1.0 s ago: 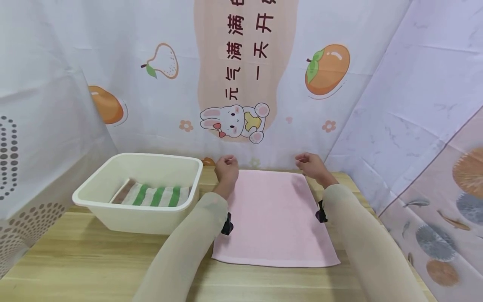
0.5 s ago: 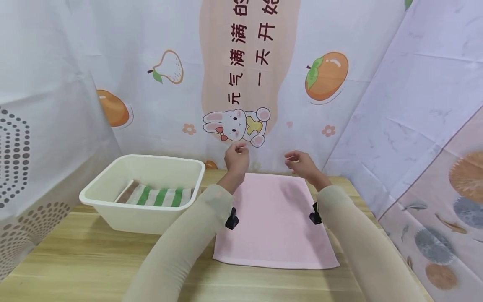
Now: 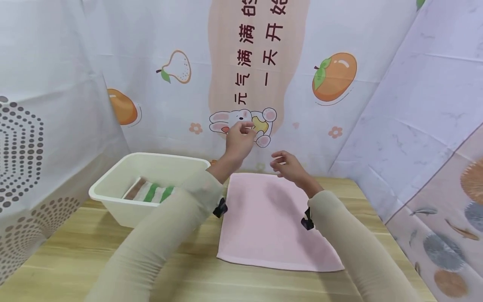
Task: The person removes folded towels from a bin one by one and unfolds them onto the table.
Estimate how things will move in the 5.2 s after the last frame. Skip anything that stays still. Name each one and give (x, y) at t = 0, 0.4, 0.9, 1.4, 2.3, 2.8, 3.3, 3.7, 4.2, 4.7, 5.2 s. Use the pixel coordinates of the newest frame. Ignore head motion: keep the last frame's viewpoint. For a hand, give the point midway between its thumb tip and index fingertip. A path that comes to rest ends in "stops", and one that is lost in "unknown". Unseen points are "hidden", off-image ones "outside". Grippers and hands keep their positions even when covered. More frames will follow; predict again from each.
green, white and brown striped towel: (155, 193) (155, 193) (155, 193) (155, 193) (155, 193) (155, 193) (172, 195) (173, 195) (170, 191) (180, 179) (176, 163)
left hand: (253, 127) (239, 121) (213, 147) (193, 174) (187, 187) (184, 191) (181, 197) (173, 200) (169, 187) (171, 165) (171, 140)
right hand: (270, 160) (255, 161) (232, 167) (214, 180) (198, 189) stops

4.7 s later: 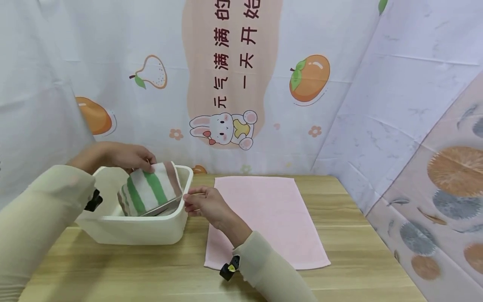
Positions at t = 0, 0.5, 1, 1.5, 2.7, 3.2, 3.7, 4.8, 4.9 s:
green, white and brown striped towel: (149, 190) (143, 173) (150, 145) (153, 130) (222, 156) (258, 183) (264, 215) (250, 219) (251, 219)
left hand: (149, 173) (147, 148) (139, 115) (136, 95) (211, 123) (253, 151) (254, 183) (233, 192) (230, 194)
right hand: (180, 197) (180, 198) (180, 198) (180, 197) (262, 197) (274, 197) (277, 203) (262, 191) (262, 195)

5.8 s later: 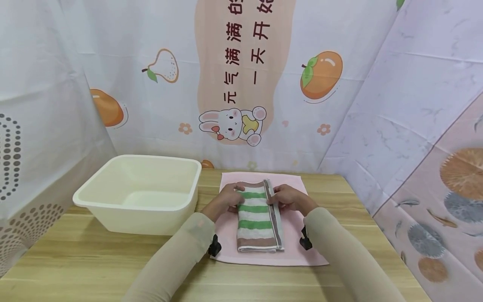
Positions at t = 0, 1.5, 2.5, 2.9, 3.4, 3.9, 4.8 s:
green, white and brown striped towel: (258, 214) (258, 215) (290, 213) (293, 220) stops
left hand: (243, 197) (240, 206) (273, 204) (276, 211) (274, 212) (304, 227) (317, 254)
right hand: (264, 202) (262, 206) (293, 204) (299, 211) (307, 210) (312, 199) (309, 200)

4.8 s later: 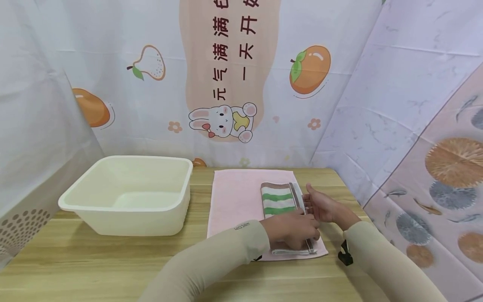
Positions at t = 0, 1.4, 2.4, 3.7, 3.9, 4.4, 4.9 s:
green, white and brown striped towel: (286, 215) (265, 218) (264, 218) (260, 214) (255, 214) (247, 224) (247, 224)
left hand: (309, 247) (226, 241) (227, 201) (226, 193) (221, 191) (212, 215) (210, 217)
right hand: (301, 194) (293, 200) (290, 203) (285, 199) (283, 199) (277, 218) (277, 219)

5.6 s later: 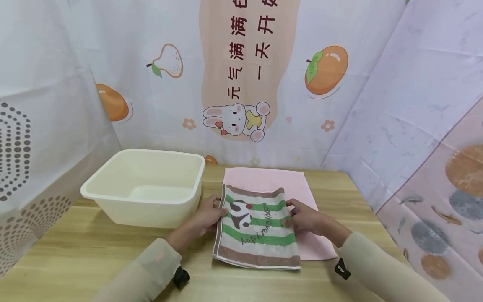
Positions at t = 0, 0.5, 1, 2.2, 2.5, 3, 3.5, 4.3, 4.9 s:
green, white and brown striped towel: (257, 226) (252, 227) (245, 244) (246, 247) (245, 248) (246, 248) (250, 246) (278, 247) (286, 246)
left hand: (224, 206) (219, 204) (210, 220) (207, 238) stops
right hand: (281, 216) (280, 215) (277, 231) (215, 232) (209, 235) (225, 244) (279, 242) (345, 249) (363, 248)

